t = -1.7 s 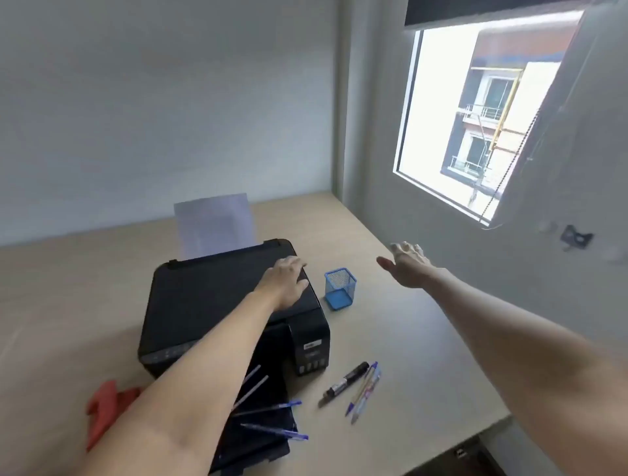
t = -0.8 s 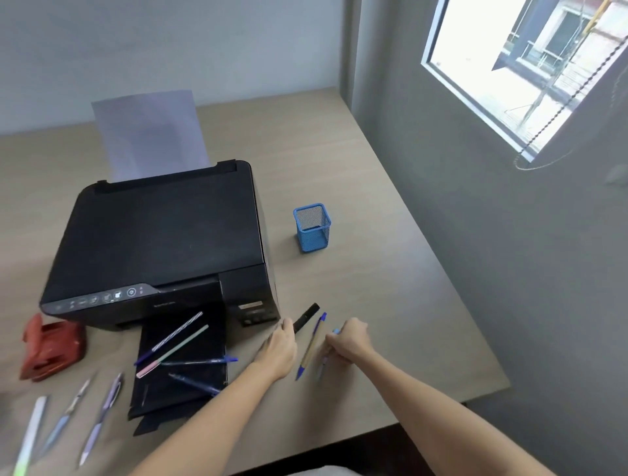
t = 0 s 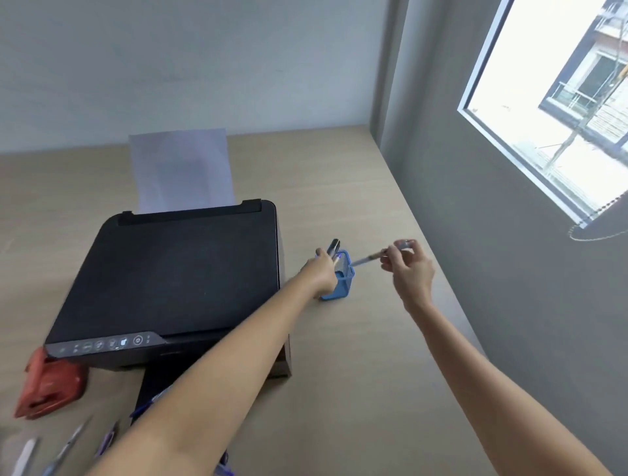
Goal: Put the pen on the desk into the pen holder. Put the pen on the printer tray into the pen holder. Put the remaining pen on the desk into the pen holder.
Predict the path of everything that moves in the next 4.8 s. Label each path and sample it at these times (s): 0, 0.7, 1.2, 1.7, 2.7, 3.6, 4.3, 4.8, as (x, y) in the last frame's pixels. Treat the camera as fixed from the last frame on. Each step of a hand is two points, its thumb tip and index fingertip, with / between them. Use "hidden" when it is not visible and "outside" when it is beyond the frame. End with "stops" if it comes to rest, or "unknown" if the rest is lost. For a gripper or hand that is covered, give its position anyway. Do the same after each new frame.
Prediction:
black marker: (332, 250) (325, 272) (325, 272) (325, 272) (325, 272) hidden hidden hidden
light blue patterned pen: (378, 255) (338, 261) (338, 261) (338, 261) (338, 261) hidden hidden hidden
white pen with dark blue cap: (166, 392) (166, 392) (180, 380) (158, 418) (106, 431) hidden hidden hidden
green pen with pink cap: (171, 404) (171, 404) (171, 404) (176, 386) (190, 418) hidden hidden hidden
blue ballpoint pen: (184, 460) (184, 460) (184, 460) (184, 460) (108, 442) hidden hidden hidden
left hand: (323, 276)/(321, 264) (284, 374)/(289, 373) (149, 399)/(154, 387) (134, 442)/(131, 435) (83, 463)/outside (308, 255)/(314, 250) (144, 359)/(154, 348) outside
right hand: (393, 249)/(394, 250) (353, 284)/(351, 279) (194, 408)/(192, 401) (216, 385)/(211, 377) (218, 416)/(225, 416) (363, 261)/(362, 267) (236, 254)/(230, 250) (62, 431)/(55, 440)

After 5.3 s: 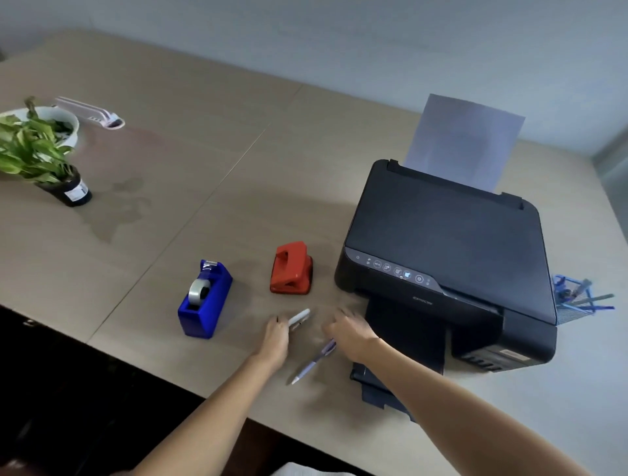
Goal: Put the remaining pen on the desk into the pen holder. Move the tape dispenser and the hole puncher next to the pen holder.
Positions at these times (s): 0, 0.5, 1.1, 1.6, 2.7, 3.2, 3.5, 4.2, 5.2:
white pen with green tip: (297, 317) (304, 292) (604, 279) hidden hidden hidden hidden hidden (614, 291)
light blue and silver pen: (299, 323) (316, 294) (600, 285) hidden hidden hidden hidden hidden hidden
purple pen: (314, 361) (366, 333) outside (605, 303) hidden hidden hidden hidden hidden
blue tape dispenser: (205, 299) (205, 299) (205, 299) (205, 299) (205, 299) (212, 298) (212, 299) (551, 339) (577, 357)
red hole puncher: (291, 269) (291, 269) (291, 269) (291, 269) (291, 269) (291, 269) (294, 262) outside (592, 357)
left hand: (279, 335)/(282, 324) (303, 303)/(295, 314) (593, 274)/(587, 287) (589, 283)/(574, 286) (258, 273)/(245, 257) (217, 299)/(207, 297) (220, 294)/(210, 290) (579, 347)/(541, 327) (582, 367)/(559, 353)
right hand: (343, 333)/(334, 331) (394, 330)/(395, 338) outside (627, 306)/(614, 309) (361, 245)/(352, 237) (289, 277)/(295, 278) (296, 270)/(296, 267) outside (608, 372)/(606, 366)

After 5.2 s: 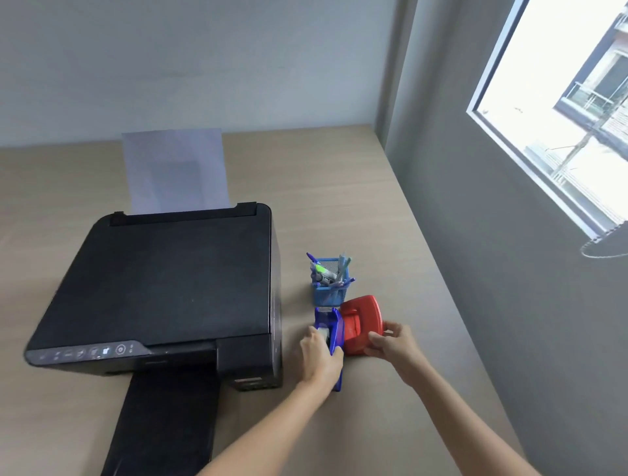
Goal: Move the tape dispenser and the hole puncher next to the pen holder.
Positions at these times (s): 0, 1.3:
red hole puncher: (360, 325) (362, 308)
left hand: (338, 346)/(323, 339) (333, 404)/(305, 352)
right hand: (369, 335)/(366, 330) (371, 314)/(372, 312)

